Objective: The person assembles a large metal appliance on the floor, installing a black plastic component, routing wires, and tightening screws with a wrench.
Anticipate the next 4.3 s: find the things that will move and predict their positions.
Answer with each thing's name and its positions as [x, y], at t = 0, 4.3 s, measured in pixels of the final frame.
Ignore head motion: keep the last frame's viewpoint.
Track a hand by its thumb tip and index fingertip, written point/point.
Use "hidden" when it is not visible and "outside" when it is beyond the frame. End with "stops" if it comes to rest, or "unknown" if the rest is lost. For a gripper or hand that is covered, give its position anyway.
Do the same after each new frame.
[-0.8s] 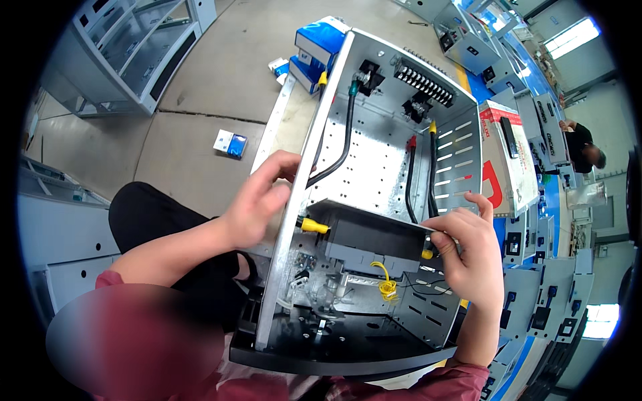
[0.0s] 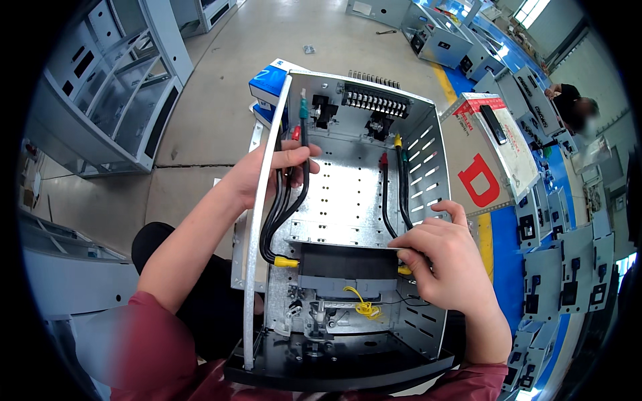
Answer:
right hand: [408, 251]/[402, 251] [465, 303]/[461, 299]

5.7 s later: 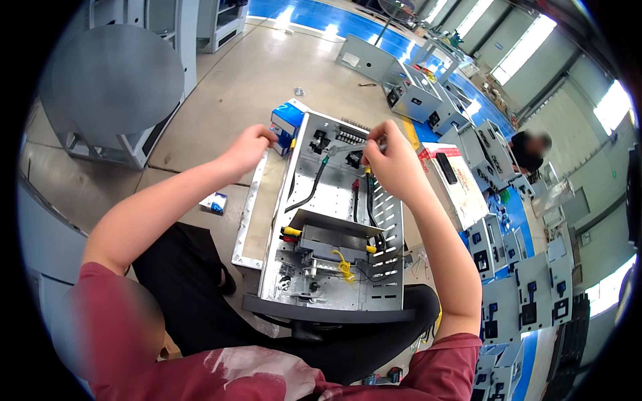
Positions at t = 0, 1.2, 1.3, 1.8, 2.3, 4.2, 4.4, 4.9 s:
silver open-end wrench: [381, 146] [323, 161] [319, 162] [337, 125] [328, 113] [333, 117] [327, 146] [335, 135]
left hand: [268, 140]/[275, 141] [305, 148]/[307, 151] [305, 147]/[310, 152] [317, 148]/[320, 145] [313, 146]/[315, 146] stops
right hand: [371, 145]/[374, 142] [308, 175]/[317, 169] [313, 165]/[317, 157] [326, 122]/[328, 118] [319, 108]/[326, 113] [335, 119]/[337, 113] [335, 156]/[326, 142] [331, 139]/[335, 132]

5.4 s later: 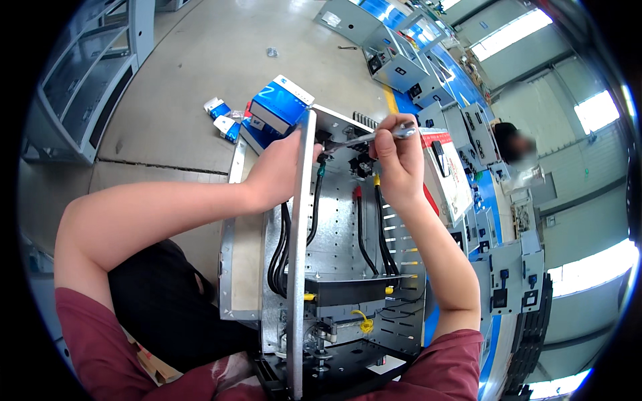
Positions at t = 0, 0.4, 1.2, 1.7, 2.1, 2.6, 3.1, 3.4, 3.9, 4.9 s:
silver open-end wrench: [368, 138] [357, 143] [334, 143] [333, 140] stops
left hand: [318, 147]/[309, 149] [308, 141]/[297, 162] [303, 146]/[295, 159] [308, 138]/[298, 156] [306, 137]/[295, 164] [306, 137]/[300, 159] [313, 138]/[312, 157] [311, 138]/[321, 154] [307, 131]/[320, 150] [312, 132]/[319, 149]
right hand: [378, 131]/[382, 127] [350, 142]/[362, 132] [329, 153]/[341, 150] stops

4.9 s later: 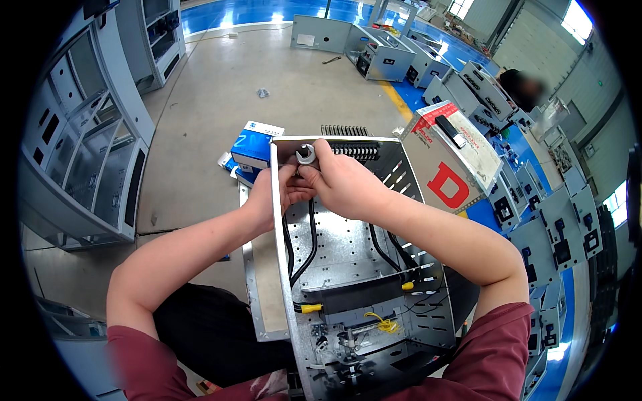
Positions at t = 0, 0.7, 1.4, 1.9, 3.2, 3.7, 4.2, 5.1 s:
silver open-end wrench: [306, 159] [306, 159] [304, 159] [304, 159] [306, 161] [309, 163] [312, 163] [319, 167]
left hand: [295, 159]/[309, 171] [292, 157]/[308, 169] [289, 156]/[307, 170] [287, 159]/[304, 169] [300, 165]/[308, 174] [305, 165]/[307, 182] [304, 164]/[310, 182] [265, 183]/[271, 195]

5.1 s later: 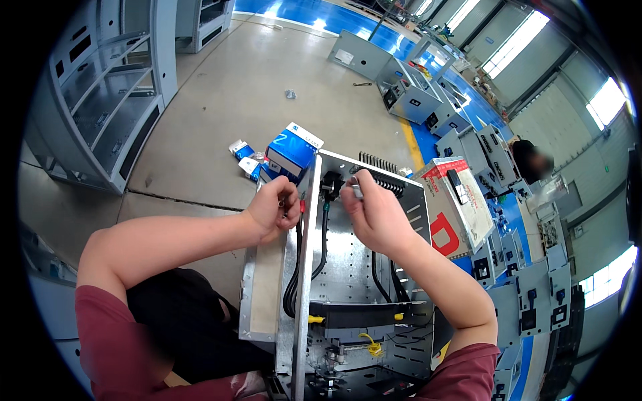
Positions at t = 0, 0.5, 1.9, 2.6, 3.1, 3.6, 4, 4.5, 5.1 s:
silver open-end wrench: [355, 189] [353, 194] [350, 189] [334, 221] [376, 191] [334, 221] [376, 199] [333, 219] [351, 207]
left hand: [292, 186]/[295, 200] [295, 199]/[296, 201] [316, 213]/[331, 205] [318, 212]/[332, 203] [318, 214]/[333, 201] [320, 214]/[332, 200] [317, 215]/[332, 199] [316, 214]/[330, 200] [310, 215]/[330, 199]
right hand: [342, 197]/[355, 192] [354, 179]/[356, 193] [355, 189]/[355, 185] [343, 242]/[331, 232] [360, 202]/[362, 190] [342, 239]/[331, 235] [353, 208]/[352, 198] [345, 239]/[330, 234] [355, 223]/[344, 211]

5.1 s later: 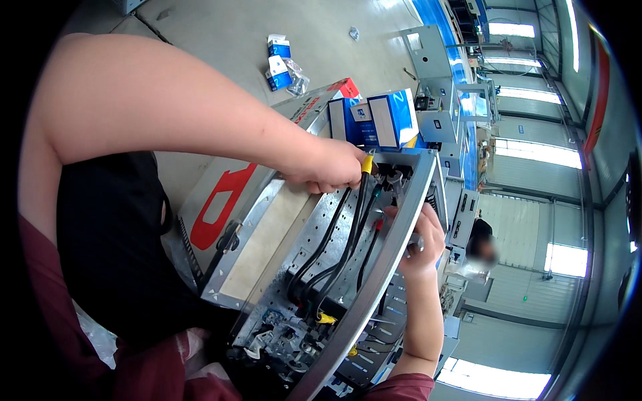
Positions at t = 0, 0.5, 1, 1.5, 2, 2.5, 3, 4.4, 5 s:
silver open-end wrench: [405, 216] [367, 207] [364, 194] [415, 243] [425, 217] [425, 196] [417, 181] [408, 176] [409, 177]
left hand: [349, 185]/[368, 177] [353, 184]/[369, 177] [352, 181]/[369, 174] [370, 190]/[368, 172] [360, 185]/[357, 171] [365, 167]/[348, 166] [355, 156]/[347, 163] [375, 157]/[370, 167] [376, 153]/[371, 169]
right hand: [394, 230]/[401, 216] [359, 228]/[357, 221] [356, 224]/[351, 210] [397, 228]/[407, 226] [410, 220]/[423, 229] [416, 204]/[420, 214] [409, 196]/[406, 204] [402, 195]/[399, 192] [403, 194]/[398, 195]

